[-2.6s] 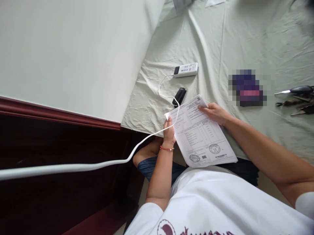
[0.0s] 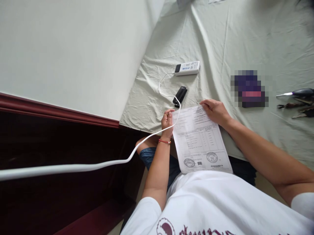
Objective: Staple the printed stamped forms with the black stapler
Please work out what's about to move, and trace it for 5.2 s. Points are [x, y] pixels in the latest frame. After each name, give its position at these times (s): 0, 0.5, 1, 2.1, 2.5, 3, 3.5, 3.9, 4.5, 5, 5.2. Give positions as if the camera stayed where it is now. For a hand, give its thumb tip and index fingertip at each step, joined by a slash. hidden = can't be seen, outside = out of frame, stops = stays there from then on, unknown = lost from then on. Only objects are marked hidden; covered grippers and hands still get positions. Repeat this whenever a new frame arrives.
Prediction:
stack of printed stamped forms: [199, 140] [199, 138] [197, 137] [198, 134] [201, 134] [202, 135] [202, 135] [200, 137] [199, 135] [199, 132] [198, 130]
left hand: [171, 111]/[173, 112] [169, 109]/[172, 113] [169, 108]/[172, 112] [183, 133]/[185, 129] [189, 131]/[189, 129] [183, 126]/[189, 131] [181, 126]/[186, 131] [178, 112]/[179, 119] [175, 107]/[176, 108] [176, 108]/[175, 111] [176, 109]/[176, 111]
right hand: [202, 104]/[198, 106] [201, 105]/[200, 100] [203, 103]/[200, 99] [204, 122]/[204, 122] [200, 98]/[197, 93] [195, 102]/[195, 106] [185, 104]/[183, 106] [184, 105]/[183, 112] [184, 104]/[185, 110] [186, 102]/[184, 104] [186, 100]/[185, 102]

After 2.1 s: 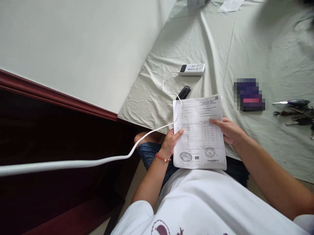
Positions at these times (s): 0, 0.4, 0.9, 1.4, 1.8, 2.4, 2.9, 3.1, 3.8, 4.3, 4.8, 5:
stack of printed stamped forms: [199, 133] [202, 133] [203, 134] [202, 134] [201, 136] [199, 135] [199, 132] [197, 130] [196, 130] [196, 130] [195, 132] [189, 133]
left hand: [185, 130]/[186, 127] [191, 129]/[190, 127] [185, 123]/[190, 129] [183, 123]/[187, 129] [181, 110]/[181, 116] [178, 105]/[178, 106] [178, 106]/[177, 109] [178, 107]/[178, 109] [179, 105]/[178, 108] [180, 105]/[177, 109] [178, 112]/[174, 116] [170, 116]/[166, 120]
right hand: [206, 121]/[206, 122] [205, 98]/[201, 93] [198, 102]/[198, 106] [189, 102]/[186, 105] [187, 104]/[186, 110] [187, 103]/[187, 109] [188, 101]/[187, 103] [189, 100]/[187, 101] [188, 101]/[177, 95] [188, 102]/[177, 96] [189, 100]/[180, 94] [196, 102]/[191, 95]

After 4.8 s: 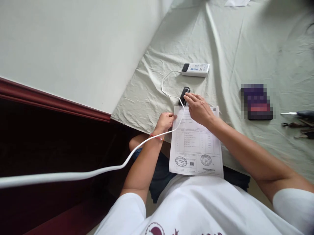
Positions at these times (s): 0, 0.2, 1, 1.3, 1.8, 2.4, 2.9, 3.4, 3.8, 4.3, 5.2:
stack of printed stamped forms: [196, 139] [190, 141] [212, 133] [221, 125] [207, 123] [204, 119] [208, 118] [206, 119] [212, 113] [215, 111] [205, 115]
left hand: [179, 117]/[175, 121] [169, 121]/[166, 125] [173, 122]/[171, 126] [180, 127]/[179, 130] [188, 133]/[188, 130] [179, 130]/[179, 127] [181, 130]/[176, 127] [176, 127]/[176, 126] [174, 126]/[178, 126] stops
right hand: [191, 104]/[181, 97] [200, 107]/[194, 99] [216, 116]/[216, 117] [233, 109]/[233, 106] [220, 111]/[220, 107] [220, 111]/[223, 109] [225, 108]/[229, 108] [217, 115]/[217, 113] [227, 108]/[230, 104] [233, 106]/[237, 102] [219, 111]/[220, 109]

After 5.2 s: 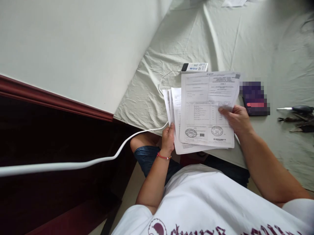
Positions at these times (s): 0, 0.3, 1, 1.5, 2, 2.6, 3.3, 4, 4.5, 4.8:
stack of printed stamped forms: [204, 112] [202, 115] [197, 121] [215, 94] [207, 101] [206, 128] [212, 137] [211, 136] [210, 138] [211, 139]
left hand: [173, 122]/[178, 124] [177, 124]/[179, 122] [180, 129]/[182, 126] [183, 116]/[177, 109] [186, 124]/[183, 113] [190, 132]/[189, 123] [195, 129]/[196, 122] [182, 115]/[188, 116] stops
right hand: [217, 108]/[219, 106] [214, 110]/[215, 107] [212, 111]/[215, 105] [227, 110]/[232, 100] [214, 119]/[213, 110] [222, 133]/[216, 133] [212, 98]/[210, 83] [190, 107]/[191, 112] stops

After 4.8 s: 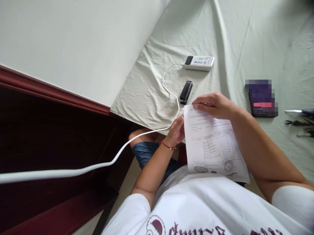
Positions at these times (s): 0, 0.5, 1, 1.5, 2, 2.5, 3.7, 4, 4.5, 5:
left hand: [184, 114]/[191, 116] [188, 119]/[186, 118] [187, 116]/[186, 119] [184, 116]/[190, 116] [191, 120]/[190, 115] [196, 129]/[194, 122] [197, 113]/[195, 117] [200, 116]/[198, 115] [197, 114]/[194, 115] [196, 115]/[191, 118]
right hand: [193, 106]/[193, 111] [193, 105]/[194, 110] [194, 106]/[192, 107] [191, 105]/[190, 108] [185, 105]/[190, 110] [186, 109]/[191, 114] [185, 109]/[190, 114] [186, 107]/[183, 106] [186, 110]/[182, 109] [182, 113]/[179, 113]

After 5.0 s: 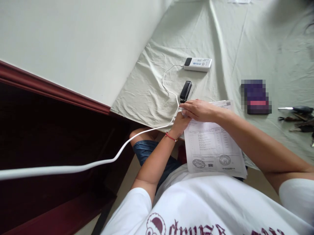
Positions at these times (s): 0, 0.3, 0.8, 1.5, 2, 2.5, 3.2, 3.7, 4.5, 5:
stack of printed stamped forms: [213, 137] [212, 137] [211, 135] [200, 135] [199, 136] [200, 133] [201, 129] stops
left hand: [195, 113]/[191, 116] [191, 109]/[192, 112] [181, 106]/[187, 110] [180, 105]/[179, 99] [177, 105]/[177, 105] [180, 106]/[179, 108] [180, 104]/[181, 107] [182, 103]/[181, 107] [179, 103]/[179, 109] [178, 103]/[179, 108]
right hand: [183, 111]/[179, 111] [188, 104]/[185, 107] [188, 103]/[191, 108] [195, 102]/[194, 107] [195, 102]/[195, 108] [199, 99]/[197, 104] [199, 95]/[194, 94] [192, 101]/[177, 93] [216, 100]/[214, 100] [221, 106]/[221, 103]

